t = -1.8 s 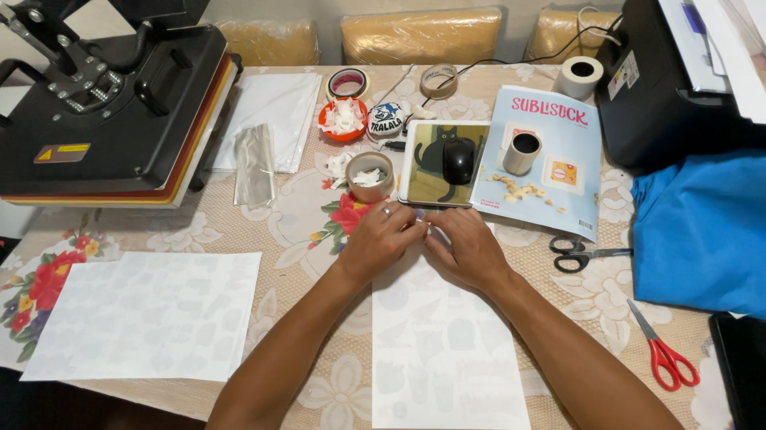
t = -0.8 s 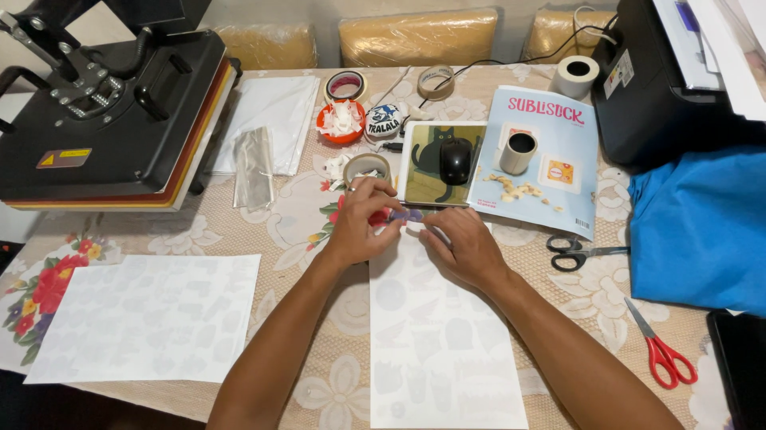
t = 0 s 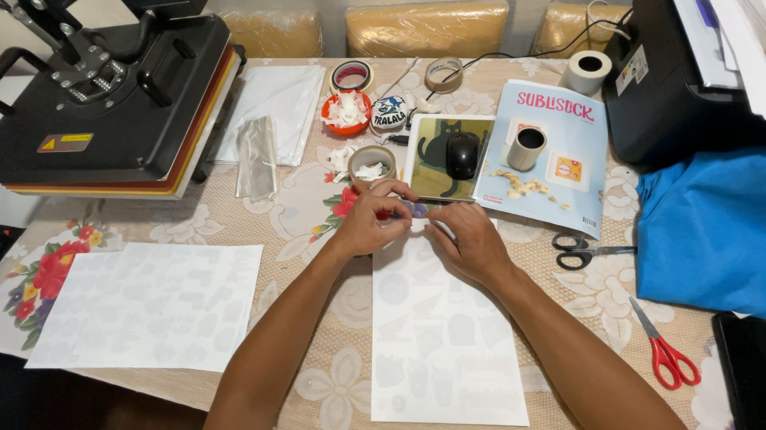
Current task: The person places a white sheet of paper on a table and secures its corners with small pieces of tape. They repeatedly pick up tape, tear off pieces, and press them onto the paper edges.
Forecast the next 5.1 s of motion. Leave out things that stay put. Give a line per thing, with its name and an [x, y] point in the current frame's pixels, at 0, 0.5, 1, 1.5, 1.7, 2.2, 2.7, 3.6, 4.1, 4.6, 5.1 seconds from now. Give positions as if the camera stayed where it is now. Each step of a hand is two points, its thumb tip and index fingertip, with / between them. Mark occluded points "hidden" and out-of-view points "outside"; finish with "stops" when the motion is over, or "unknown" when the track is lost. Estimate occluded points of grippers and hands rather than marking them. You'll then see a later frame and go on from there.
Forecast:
small piece of white tape: [418, 223] [419, 224] [423, 222] [424, 222] [424, 223] hidden hidden [435, 229] stops
left hand: [410, 224]/[408, 223] [413, 224]/[411, 222] [415, 222]/[414, 222] [423, 227]/[420, 227] [421, 227]/[420, 227] [382, 201]/[382, 202] [329, 139]/[325, 141] [432, 228]/[435, 216] [429, 231]/[429, 226] stops

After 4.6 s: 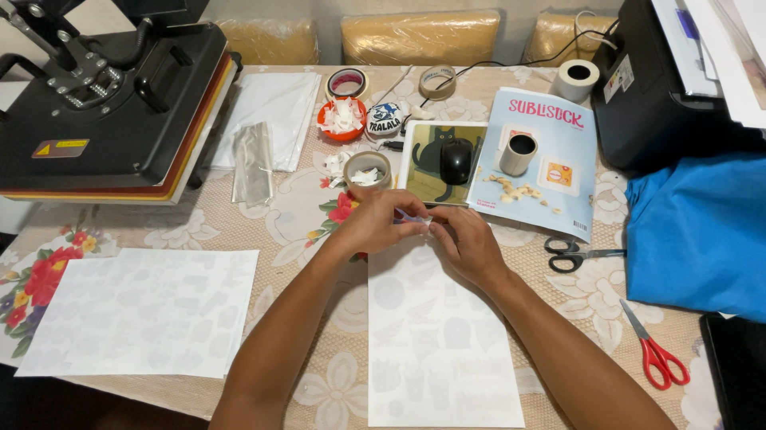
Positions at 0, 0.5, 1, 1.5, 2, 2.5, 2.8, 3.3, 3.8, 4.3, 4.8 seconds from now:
small piece of white tape: [427, 228] [427, 228] [422, 230] [419, 228] [423, 228] [456, 231] [459, 227] [463, 222] [464, 220] stops
left hand: [422, 232]/[424, 221] [422, 232]/[423, 224] [411, 239]/[419, 228] [406, 236]/[418, 217] [408, 235]/[420, 215] [457, 245]/[458, 225] [460, 237]/[460, 222] [463, 230]/[462, 222] [462, 226]/[464, 219] [462, 228]/[466, 218] [462, 227]/[466, 198]
right hand: [430, 224]/[428, 211] [428, 225]/[428, 212] [434, 223]/[429, 212] [435, 234]/[438, 208] [469, 240]/[481, 209] [470, 240]/[479, 210] stops

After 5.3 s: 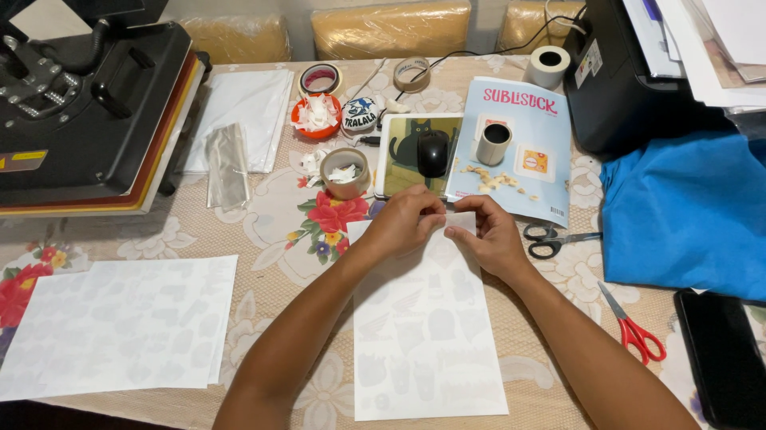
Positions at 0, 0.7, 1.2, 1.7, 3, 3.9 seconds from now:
white printed paper sheet: [425, 308] [424, 310] [424, 304] [426, 298] [390, 297] [409, 296]
left hand: [442, 220]/[442, 216] [447, 224]/[441, 223] [445, 213]/[441, 222] [379, 179]/[367, 167] [379, 229]/[391, 212] [333, 272]/[349, 254]
right hand: [450, 229]/[458, 201] [449, 230]/[461, 202] [464, 213]/[465, 201] [477, 203]/[475, 194] [477, 238]/[448, 224] [466, 236]/[455, 212]

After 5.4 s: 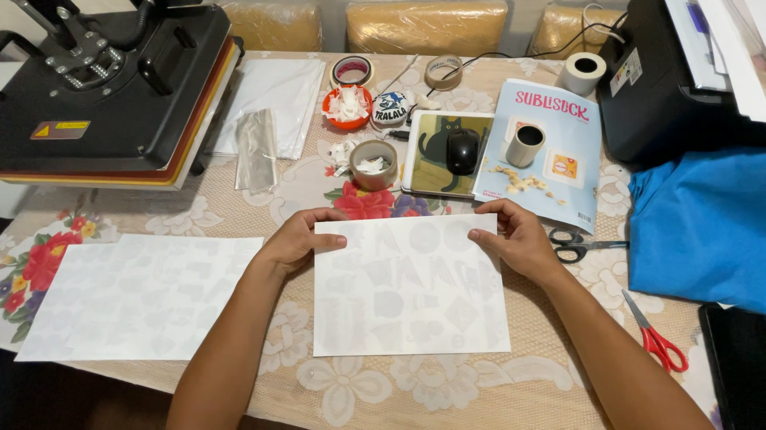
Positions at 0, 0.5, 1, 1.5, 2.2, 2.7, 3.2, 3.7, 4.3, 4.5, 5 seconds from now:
white printed paper sheet: [409, 284] [400, 297] [394, 306] [389, 312] [394, 306] stops
small piece of white tape: hidden hidden hidden hidden hidden hidden [370, 157] [367, 164] [427, 230] [433, 237] [430, 236]
left hand: [349, 245]/[351, 221] [337, 240]/[341, 219] [334, 258]/[333, 239] [331, 246]/[333, 231] [369, 168]/[372, 160] [374, 168]/[373, 168] [369, 170]/[373, 151] [373, 162]/[368, 156] [425, 226]/[426, 222] [428, 233]/[433, 228] [424, 231]/[426, 216]
right hand: [477, 235]/[481, 211] [477, 247]/[480, 226] [440, 260]/[452, 233] [430, 267]/[437, 244] [437, 264]/[442, 241] [438, 263]/[442, 242] [436, 264]/[441, 242] [436, 264]/[441, 241] [438, 246]/[440, 215] [437, 238]/[431, 223] [440, 236]/[432, 226]

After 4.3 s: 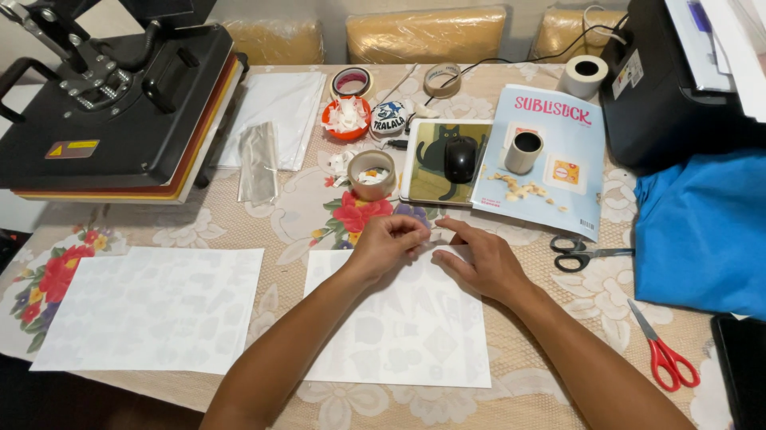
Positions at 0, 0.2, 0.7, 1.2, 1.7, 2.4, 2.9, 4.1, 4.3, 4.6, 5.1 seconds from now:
left hand: [427, 233]/[428, 229] [430, 240]/[435, 235] [426, 238]/[429, 223] [429, 239]/[426, 219] [429, 239]/[428, 217] [433, 243]/[434, 222] [424, 252]/[429, 228] [433, 237]/[440, 235] [437, 242]/[445, 235] [438, 252]/[444, 233] [438, 258]/[441, 233]
right hand: [440, 253]/[441, 222] [438, 246]/[433, 230] [441, 243]/[434, 234] [440, 248]/[448, 236] [437, 246]/[437, 234] [437, 245]/[435, 234] [447, 240]/[442, 238] [447, 241]/[449, 234] [445, 242]/[449, 235] [446, 242]/[451, 235] [450, 261]/[448, 228]

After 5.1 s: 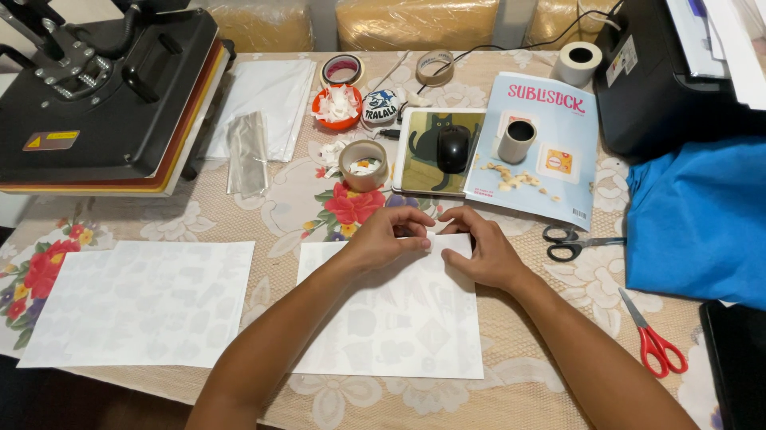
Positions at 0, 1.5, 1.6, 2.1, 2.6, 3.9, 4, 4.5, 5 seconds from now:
white printed paper sheet: [385, 305] [385, 303] [385, 303] [387, 301] [388, 300] [397, 287] [398, 292] stops
left hand: [431, 249]/[434, 223] [432, 242]/[427, 242] [431, 242]/[427, 244] [439, 249]/[433, 242] [435, 247]/[430, 243] [338, 242]/[337, 228] [343, 240]/[344, 226] [346, 241]/[347, 227] [363, 165]/[365, 160]
right hand: [443, 252]/[442, 219] [447, 251]/[445, 219] [447, 251]/[446, 217] [447, 247]/[446, 215] [449, 246]/[449, 213] [470, 232]/[465, 210] [461, 238]/[459, 214] [412, 248]/[420, 206] [418, 244]/[423, 206]

